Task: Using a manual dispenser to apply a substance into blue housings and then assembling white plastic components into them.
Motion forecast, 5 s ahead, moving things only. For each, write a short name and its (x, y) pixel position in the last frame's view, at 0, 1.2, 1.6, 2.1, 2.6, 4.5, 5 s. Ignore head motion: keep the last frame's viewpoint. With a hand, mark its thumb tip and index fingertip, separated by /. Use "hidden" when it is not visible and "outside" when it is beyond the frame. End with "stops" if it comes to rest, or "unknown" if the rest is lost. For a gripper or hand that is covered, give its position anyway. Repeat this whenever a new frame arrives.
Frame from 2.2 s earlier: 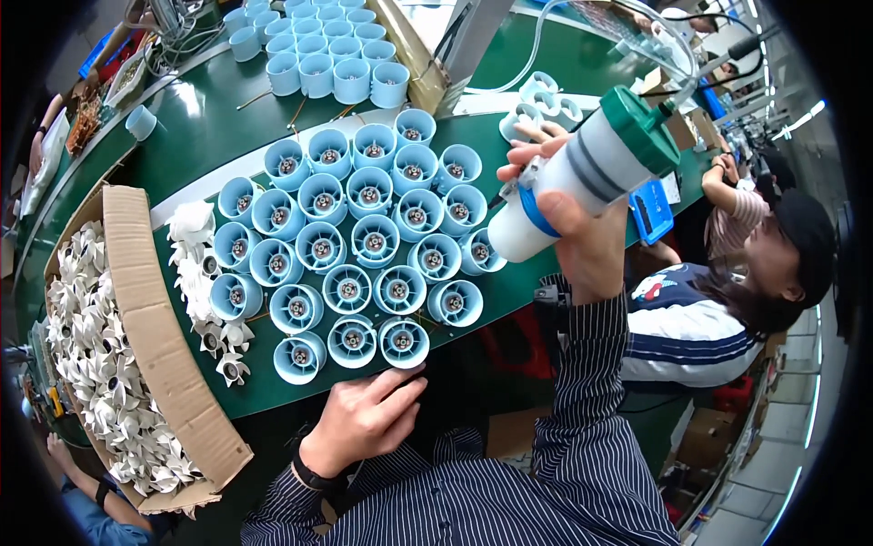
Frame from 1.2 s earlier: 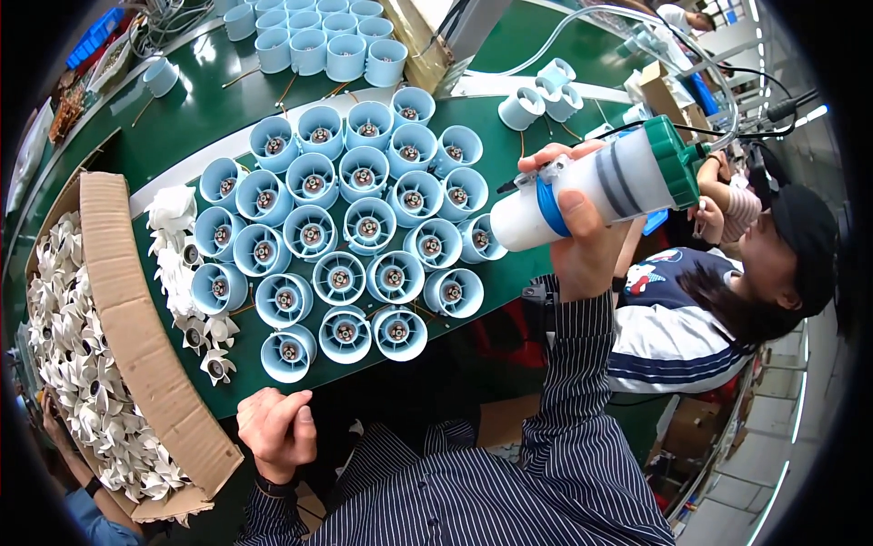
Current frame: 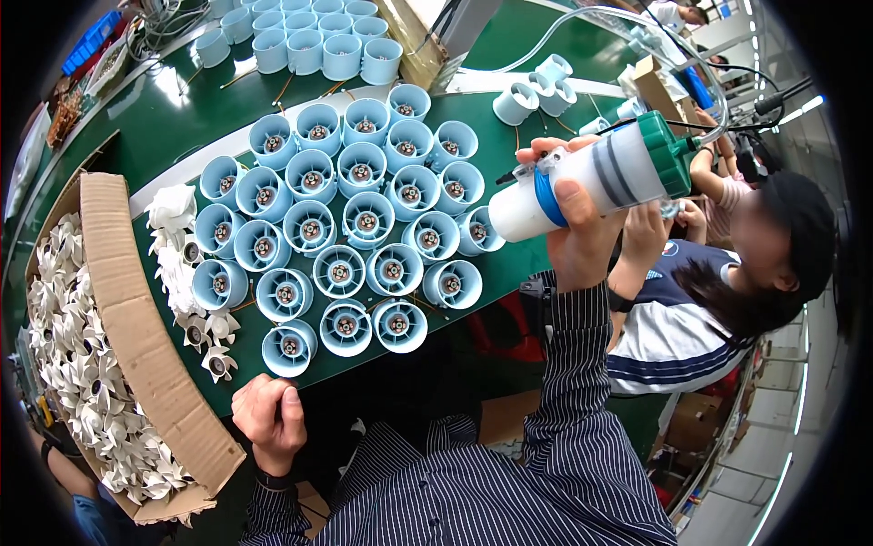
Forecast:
white glue dispenser with green cap: (591, 182) (525, 172) (549, 175) (579, 215) (559, 244) (485, 215) (490, 215)
right hand: (557, 182)/(568, 141) (489, 194)/(497, 133) (500, 196)/(510, 133) (548, 242)/(556, 163) (526, 270)/(539, 200) (445, 244)/(454, 165) (457, 242)/(463, 162)

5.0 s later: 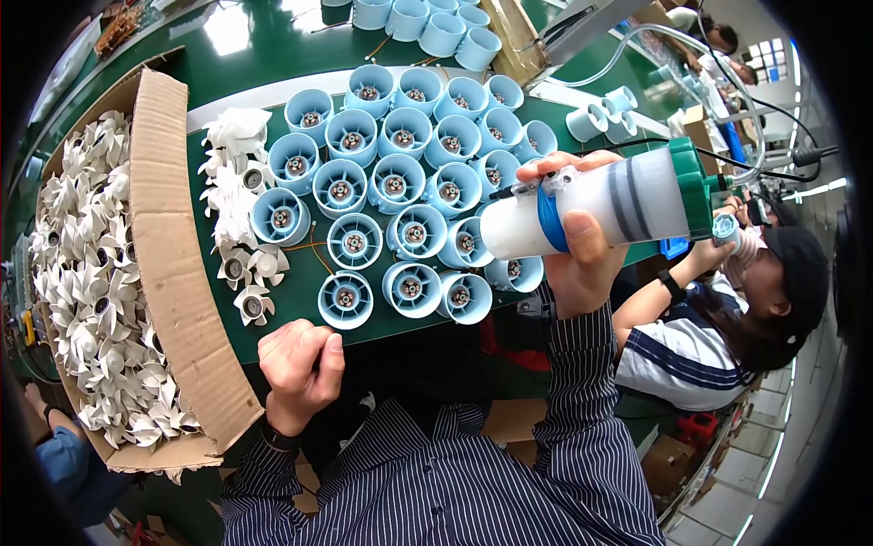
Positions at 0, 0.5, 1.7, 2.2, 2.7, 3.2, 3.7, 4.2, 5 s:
white glue dispenser with green cap: (596, 207) (605, 213) (588, 265) (650, 262) (673, 184) (644, 152) (638, 153) (638, 157) (654, 111)
right hand: (571, 222)/(576, 158) (578, 227)/(588, 163) (565, 298)/(577, 215) (636, 298)/(640, 206) (650, 182)/(656, 145) (618, 148)/(628, 120) (608, 147)/(620, 120) (607, 147)/(621, 123) (621, 101)/(630, 81)

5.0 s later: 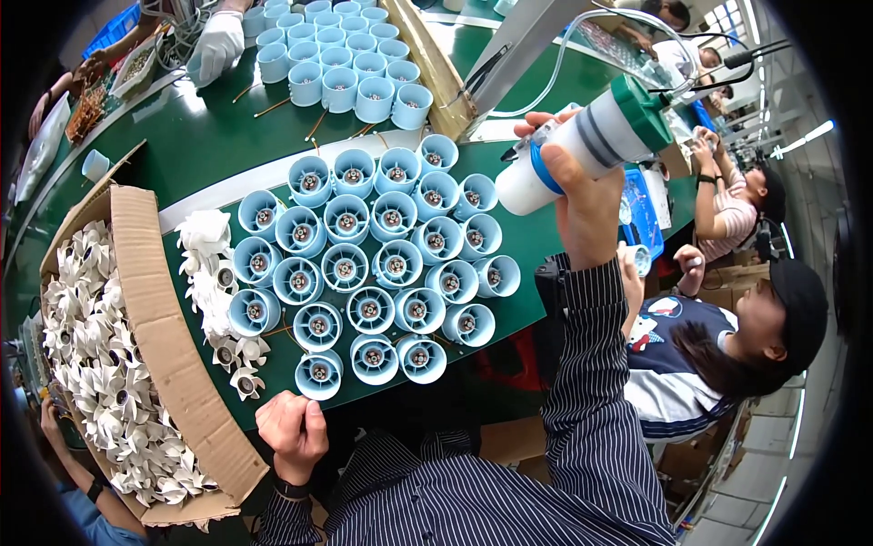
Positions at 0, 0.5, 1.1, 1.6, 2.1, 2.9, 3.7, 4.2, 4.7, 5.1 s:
white glue dispenser with green cap: (584, 147) (558, 143) (561, 144) (563, 144) (519, 124) (516, 128) (514, 91) (511, 96) (507, 96) (550, 149)
right hand: (544, 149)/(557, 118) (520, 145)/(538, 118) unknown

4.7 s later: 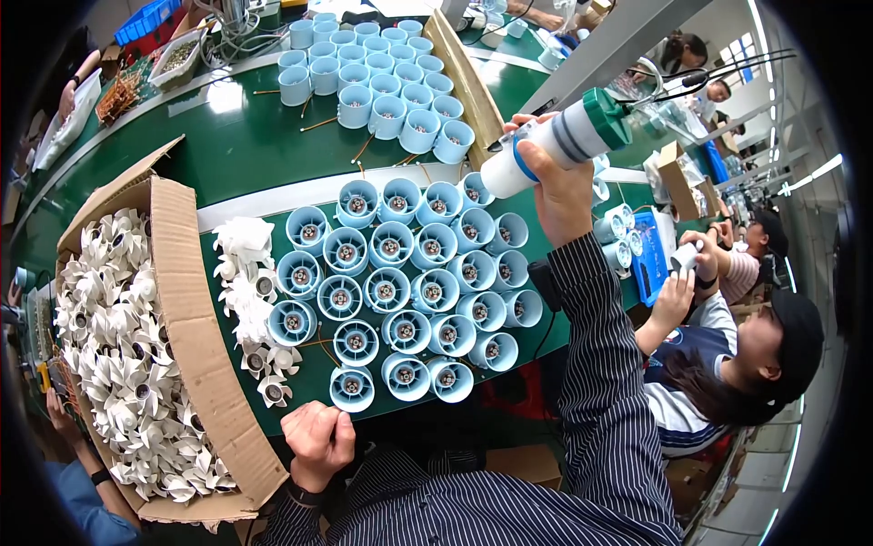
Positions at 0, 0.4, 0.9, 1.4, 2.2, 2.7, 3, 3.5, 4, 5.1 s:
white glue dispenser with green cap: (555, 145) (594, 201) (569, 229) (571, 229) (528, 187) (527, 188) (526, 189) (532, 166) (538, 143) (525, 144)
right hand: (518, 147)/(539, 121) (560, 208)/(572, 168) (531, 241)/(549, 199) (532, 241)/(551, 200) (485, 202)/(505, 156) unknown

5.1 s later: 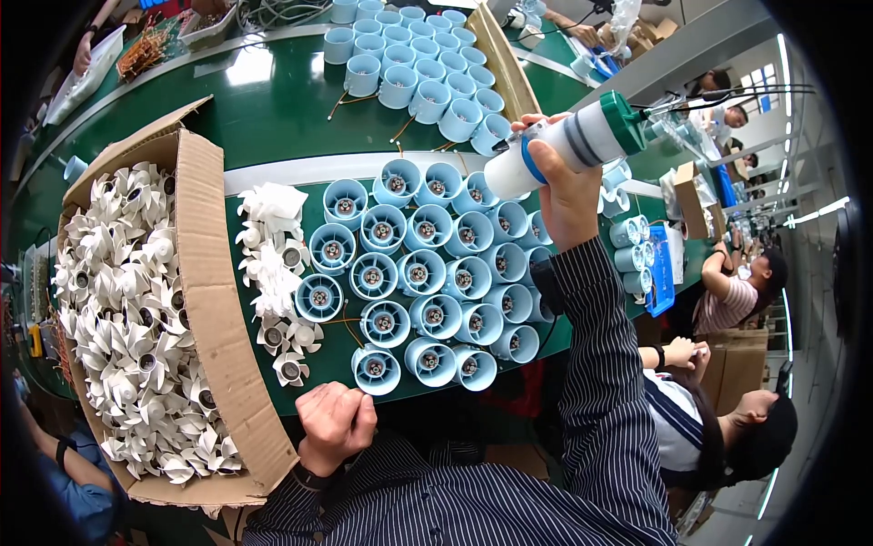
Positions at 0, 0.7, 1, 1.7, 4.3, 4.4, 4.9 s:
white glue dispenser with green cap: (565, 147) (585, 231) (572, 238) (570, 237) (563, 292) (572, 304) (543, 347)
right hand: (530, 146)/(549, 120) (550, 247)/(562, 193) (530, 256)/(546, 205) (529, 254)/(546, 205) (531, 318)/(547, 248) (545, 331)/(560, 256) (511, 385)/(529, 303)

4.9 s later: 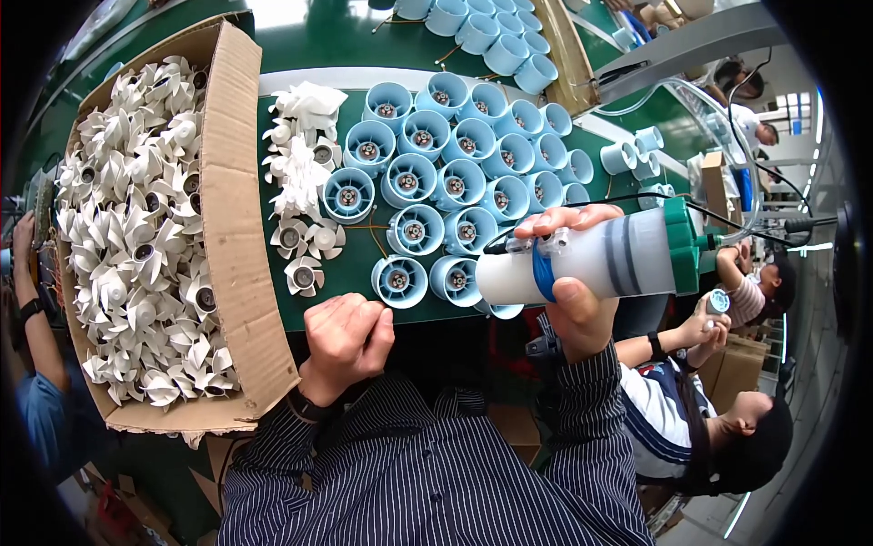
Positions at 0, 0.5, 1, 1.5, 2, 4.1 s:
white glue dispenser with green cap: (591, 261) (580, 259) (581, 260) (582, 259) (588, 262) (518, 253)
right hand: (558, 296)/(576, 217) (543, 288)/(568, 218) (546, 286)/(575, 217) (545, 288)/(576, 217) (560, 291)/(579, 216) (476, 285)/(514, 194)

